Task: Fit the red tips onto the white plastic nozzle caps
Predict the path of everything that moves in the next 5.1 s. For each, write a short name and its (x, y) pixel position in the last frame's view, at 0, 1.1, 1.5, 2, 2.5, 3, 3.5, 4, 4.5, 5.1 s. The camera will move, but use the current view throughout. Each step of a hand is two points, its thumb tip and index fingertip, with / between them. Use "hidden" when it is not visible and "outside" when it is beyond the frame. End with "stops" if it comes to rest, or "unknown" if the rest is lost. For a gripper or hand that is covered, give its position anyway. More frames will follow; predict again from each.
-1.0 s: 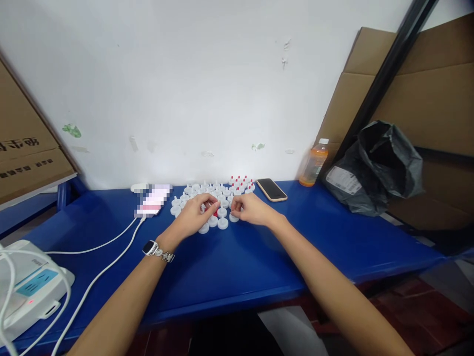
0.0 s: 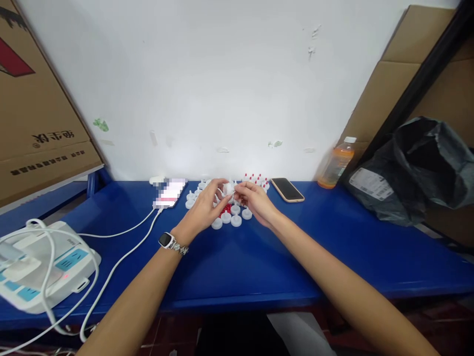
white plastic nozzle cap: (229, 189) (229, 195) (247, 211) hidden hidden hidden hidden hidden hidden hidden
white plastic nozzle cap: hidden hidden hidden (248, 179) (232, 182) (229, 193) (231, 188) (225, 192) (200, 186) (241, 184)
left hand: (232, 197)/(230, 184) (231, 199)/(228, 191) (235, 199)/(232, 201) (237, 195)/(235, 199) (233, 196)/(230, 181) (234, 202)/(235, 189) (229, 184)/(228, 191) (231, 197)/(230, 187) (203, 176)/(204, 196) (242, 179)/(239, 184)
right hand: (234, 186)/(237, 192) (234, 189)/(234, 193) (250, 216)/(247, 218) (248, 182)/(247, 178) (238, 178)/(240, 183) (230, 183)/(243, 199) (234, 179)/(239, 197) (227, 183)/(236, 200) (234, 186)/(236, 196) (245, 176)/(247, 180)

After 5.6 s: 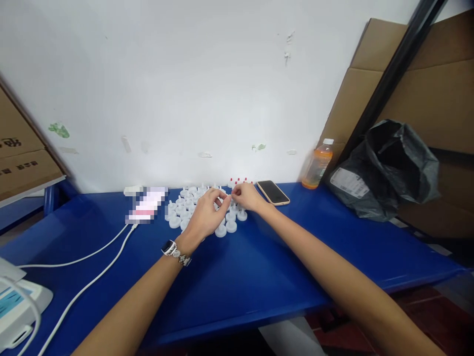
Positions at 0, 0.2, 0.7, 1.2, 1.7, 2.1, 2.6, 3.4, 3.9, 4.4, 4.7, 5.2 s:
white plastic nozzle cap: hidden (241, 184) (217, 193) (211, 203) (210, 199) (190, 198) (233, 187) hidden hidden hidden hidden hidden
white plastic nozzle cap: hidden hidden hidden hidden hidden hidden hidden (240, 183) (220, 192) (217, 196) (217, 197) (203, 198)
left hand: (231, 197)/(228, 202) (226, 194)/(222, 203) (218, 203)/(217, 187) (215, 212)/(220, 195) (213, 202)/(213, 194) (193, 194)/(192, 195) (218, 205)/(216, 199) (233, 199)/(230, 202) (222, 200)/(218, 188) (223, 204)/(220, 190) (224, 206)/(225, 192) (206, 203)/(205, 195)
right hand: (234, 196)/(232, 199) (238, 185)/(238, 182) (222, 187)/(225, 191) (216, 190)/(224, 207) (215, 190)/(223, 208) (209, 203)/(208, 207) (238, 185)/(238, 187) (238, 184)/(239, 181) (227, 185)/(228, 188) (222, 192)/(229, 205) (223, 187)/(232, 205) (214, 201)/(211, 202)

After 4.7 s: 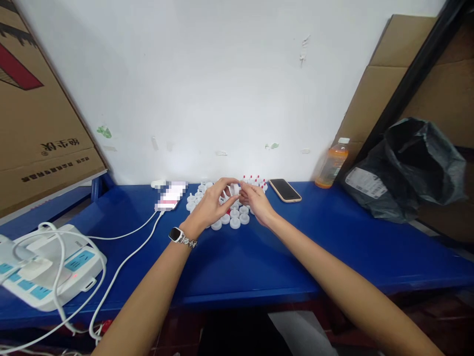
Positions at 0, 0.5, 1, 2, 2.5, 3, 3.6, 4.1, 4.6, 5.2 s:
white plastic nozzle cap: (234, 189) (221, 191) (246, 181) hidden hidden hidden hidden hidden hidden hidden
white plastic nozzle cap: hidden hidden hidden (240, 178) (236, 189) (233, 191) (222, 188) (241, 190) (238, 202) hidden
left hand: (240, 197)/(241, 185) (224, 194)/(222, 188) (234, 197)/(231, 192) (237, 190)/(235, 192) (241, 195)/(237, 184) (239, 196)/(236, 188) (221, 183)/(218, 185) (236, 197)/(235, 193) (231, 197)/(232, 199) (230, 197)/(232, 197)
right hand: (239, 181)/(247, 197) (231, 193)/(227, 194) (251, 181)/(252, 180) (242, 174)/(243, 175) (241, 183)/(244, 192) (237, 183)/(243, 200) (231, 192)/(227, 189) (244, 188)/(246, 188) (242, 199)/(240, 201) (240, 204)/(235, 206)

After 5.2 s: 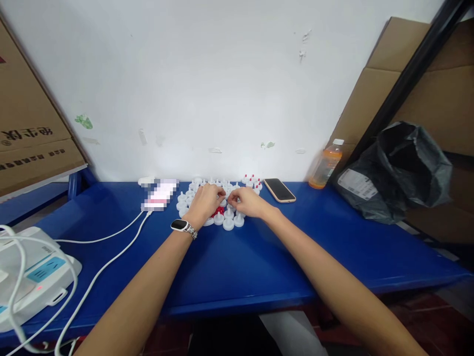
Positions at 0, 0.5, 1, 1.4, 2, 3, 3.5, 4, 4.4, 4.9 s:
white plastic nozzle cap: hidden (258, 184) (237, 187) (218, 190) (212, 197) (248, 222) stops
white plastic nozzle cap: hidden hidden hidden hidden hidden (259, 181) (238, 186) (215, 189) (197, 187) (229, 202)
left hand: (224, 196)/(226, 197) (237, 189)/(236, 192) (245, 194)/(244, 183) (224, 198)/(225, 185) (216, 203)/(213, 195) (249, 189)/(243, 195) (241, 193)/(240, 180) (218, 190)/(216, 189) (198, 177)/(198, 188) (227, 201)/(223, 201)
right hand: (234, 204)/(229, 206) (257, 188)/(257, 182) (243, 182)/(248, 186) (219, 182)/(228, 197) (215, 195)/(213, 195) (259, 185)/(259, 178) (244, 179)/(246, 188) (218, 180)/(224, 197) (223, 188)/(227, 199) (232, 196)/(234, 199)

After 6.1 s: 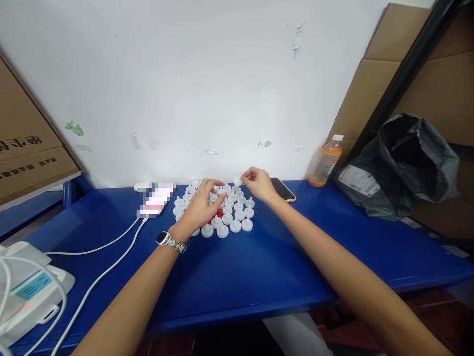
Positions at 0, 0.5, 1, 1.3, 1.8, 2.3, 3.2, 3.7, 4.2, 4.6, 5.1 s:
white plastic nozzle cap: (238, 181) (217, 194) (200, 185) (214, 195) (232, 236) hidden hidden hidden hidden hidden hidden
white plastic nozzle cap: hidden hidden hidden hidden hidden (247, 175) (222, 195) (220, 191) (220, 192) (218, 193) (214, 193)
left hand: (226, 193)/(225, 187) (219, 203)/(221, 186) (198, 180)/(203, 184) (217, 199)/(213, 192) (218, 200)/(217, 202) (234, 192)/(232, 196) (226, 202)/(227, 187) (224, 194)/(221, 191) (226, 199)/(222, 190) (217, 182)/(210, 202) (215, 193)/(212, 192)
right hand: (241, 179)/(242, 179) (220, 186)/(228, 201) (225, 185)/(231, 199) (219, 190)/(216, 195) (233, 231)/(232, 233) (244, 179)/(245, 175) (224, 189)/(233, 198) (227, 183)/(233, 200) (223, 185)/(231, 201) (225, 190)/(229, 205) (224, 190)/(219, 192)

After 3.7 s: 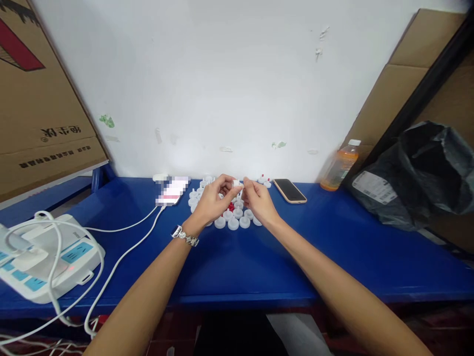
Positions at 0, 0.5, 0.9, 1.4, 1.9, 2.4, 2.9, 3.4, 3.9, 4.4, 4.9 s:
white plastic nozzle cap: (237, 185) (237, 185) (235, 186) (230, 187) (253, 218) hidden hidden hidden hidden hidden hidden
white plastic nozzle cap: hidden hidden (267, 184) (267, 184) (267, 184) (272, 177) (255, 174) (232, 186) (234, 186) (229, 188) (234, 188)
left hand: (241, 187)/(237, 185) (242, 192)/(238, 185) (235, 176)/(227, 195) (232, 186)/(227, 186) (239, 192)/(235, 201) (258, 187)/(251, 195) (257, 185)/(255, 171) (235, 193)/(242, 180) (235, 180)/(229, 196) (232, 181)/(227, 198) (234, 180)/(224, 199)
right hand: (244, 178)/(248, 195) (240, 179)/(245, 196) (241, 184)/(244, 199) (240, 185)/(234, 187) (257, 222)/(256, 223) (269, 180)/(269, 176) (259, 173)/(260, 176) (232, 177)/(243, 189) (238, 179)/(244, 195) (237, 183)/(241, 195) (239, 183)/(242, 197)

